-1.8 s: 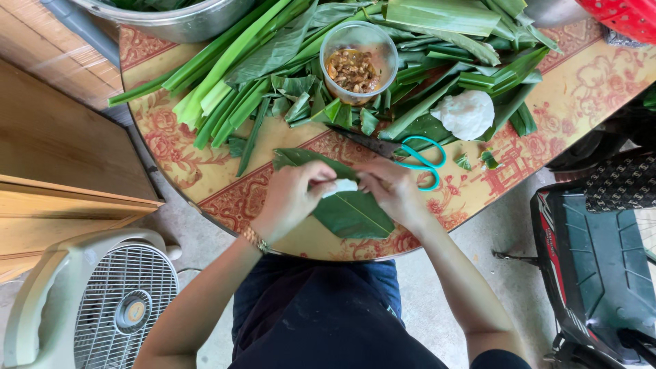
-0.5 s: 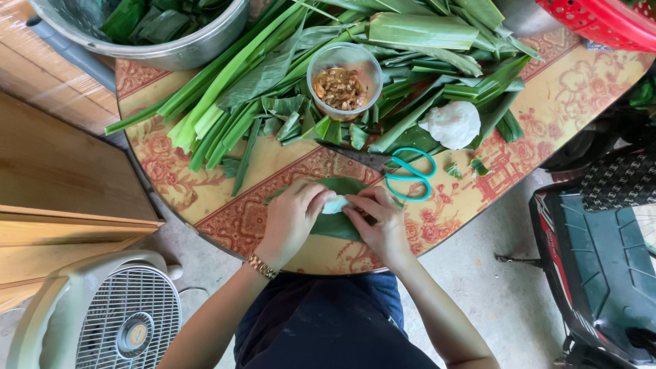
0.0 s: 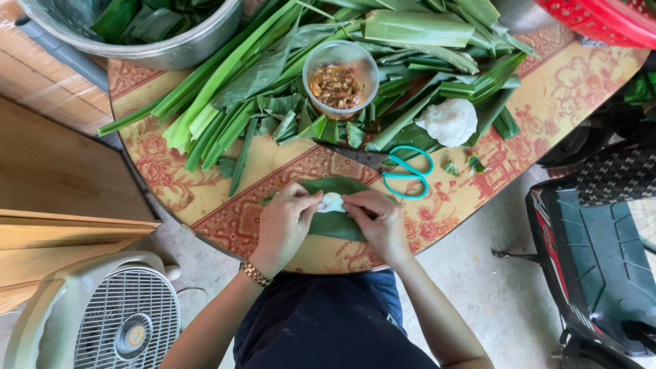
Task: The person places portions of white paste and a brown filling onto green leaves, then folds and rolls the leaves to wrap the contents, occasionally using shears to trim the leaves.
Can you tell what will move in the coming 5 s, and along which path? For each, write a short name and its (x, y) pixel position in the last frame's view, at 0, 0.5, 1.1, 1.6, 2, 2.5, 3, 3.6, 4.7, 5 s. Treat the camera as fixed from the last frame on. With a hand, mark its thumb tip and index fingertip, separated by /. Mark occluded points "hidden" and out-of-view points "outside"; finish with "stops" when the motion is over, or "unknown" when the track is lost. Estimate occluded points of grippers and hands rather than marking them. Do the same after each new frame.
left hand: (320, 203)/(321, 200) (339, 209)/(337, 196) (328, 201)/(331, 187) (328, 208)/(331, 194) (339, 215)/(337, 198) (323, 207)/(326, 191) (320, 204)/(322, 199) (326, 202)/(326, 196) (329, 215)/(313, 205) (326, 208)/(324, 198)
right hand: (347, 206)/(346, 198) (346, 209)/(342, 196) (366, 201)/(359, 190) (349, 211)/(345, 204) (345, 216)/(341, 198) (358, 167)/(353, 157) (390, 130)/(390, 120) (401, 87)/(398, 79) (341, 213)/(334, 202) (339, 214)/(333, 204)

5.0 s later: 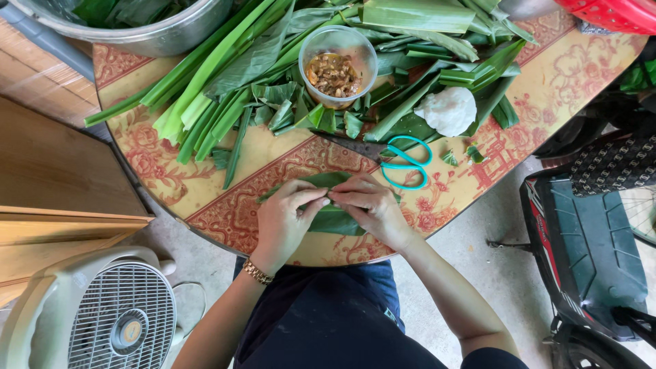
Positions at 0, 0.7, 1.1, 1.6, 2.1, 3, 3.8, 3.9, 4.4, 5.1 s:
broad dark green wrapping leaf: (330, 212) (330, 212) (330, 212) (330, 212) (343, 210) (346, 223) (348, 219) (347, 218) (345, 217) (338, 216)
short light green leaf strip: (327, 197) (331, 194) (339, 199) (342, 200) (345, 206) (348, 216) hidden hidden hidden hidden
left hand: (327, 201)/(325, 190) (326, 204)/(326, 194) (330, 204)/(329, 192) (323, 211)/(333, 192) (339, 204)/(341, 193) (324, 224)/(339, 199) (335, 218)/(337, 209) (335, 217)/(335, 210) (333, 203)/(324, 190) (315, 208)/(310, 191)
right hand: (340, 207)/(333, 197) (340, 210)/(333, 197) (363, 200)/(362, 190) (364, 201)/(362, 190) (347, 189)/(343, 177) (370, 227)/(370, 222) (358, 222)/(363, 209) (352, 218)/(354, 204) (353, 203)/(354, 198) (355, 203)/(361, 200)

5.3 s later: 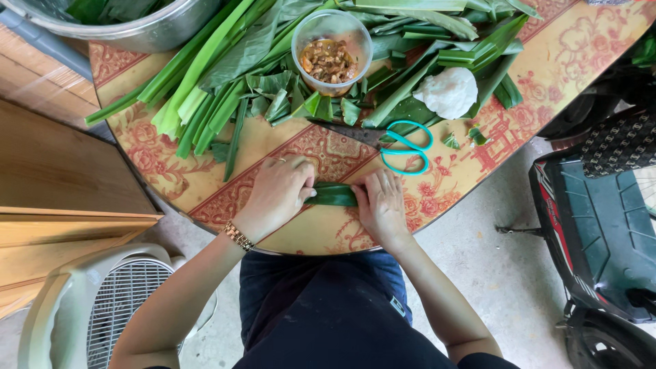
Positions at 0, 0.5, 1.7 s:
broad dark green wrapping leaf: (332, 195) (339, 203) (363, 176)
left hand: (314, 195)/(306, 187) (317, 202)/(310, 194) (359, 166)/(358, 155)
right hand: (354, 189)/(358, 184) (362, 193)/(370, 189) (376, 173)/(359, 174)

